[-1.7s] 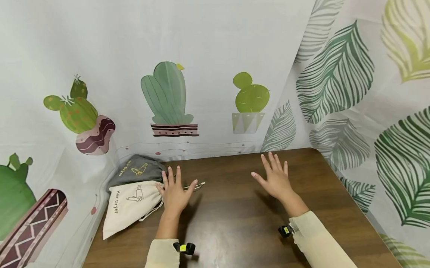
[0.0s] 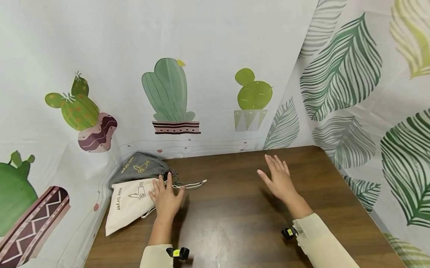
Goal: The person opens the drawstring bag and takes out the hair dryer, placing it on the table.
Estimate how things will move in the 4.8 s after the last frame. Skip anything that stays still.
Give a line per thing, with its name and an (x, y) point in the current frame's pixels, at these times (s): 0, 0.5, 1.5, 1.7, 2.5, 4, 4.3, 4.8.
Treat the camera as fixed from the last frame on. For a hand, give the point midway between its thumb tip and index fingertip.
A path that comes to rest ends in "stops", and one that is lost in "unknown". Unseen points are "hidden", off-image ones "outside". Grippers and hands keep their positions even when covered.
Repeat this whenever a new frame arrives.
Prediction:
cream drawstring hair dryer bag: (133, 201) (133, 201) (134, 201) (134, 202) (137, 204) (148, 205) (152, 204) (158, 204)
left hand: (177, 181) (171, 188) (170, 190) (171, 191) (172, 194) (187, 200) (191, 201) (197, 204)
right hand: (264, 164) (259, 171) (255, 177) (253, 179) (244, 182) (230, 185) (228, 185) (223, 188)

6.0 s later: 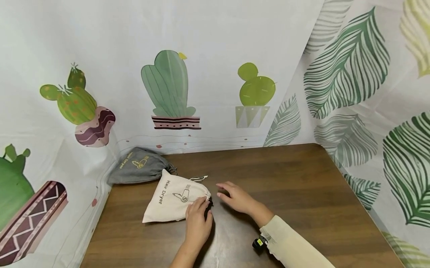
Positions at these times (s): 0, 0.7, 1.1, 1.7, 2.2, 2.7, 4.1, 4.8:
cream drawstring hair dryer bag: (175, 199) (185, 196) (186, 196) (186, 196) (187, 194) (191, 190) (209, 181) (217, 179)
left hand: (212, 207) (220, 212) (217, 212) (203, 214) (204, 212) (207, 210) (217, 204) (221, 201)
right hand: (218, 190) (215, 189) (215, 193) (216, 194) (217, 196) (218, 199) (226, 201) (231, 201)

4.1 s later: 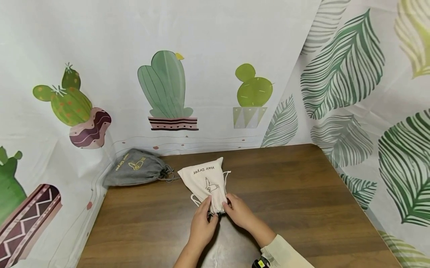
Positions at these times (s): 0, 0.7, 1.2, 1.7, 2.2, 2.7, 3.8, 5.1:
cream drawstring hair dryer bag: (207, 182) (214, 181) (220, 179) stops
left hand: (215, 206) (219, 203) (223, 200) (222, 200) (221, 204) stops
right hand: (224, 202) (229, 202) (233, 200) (233, 198) (233, 203) stops

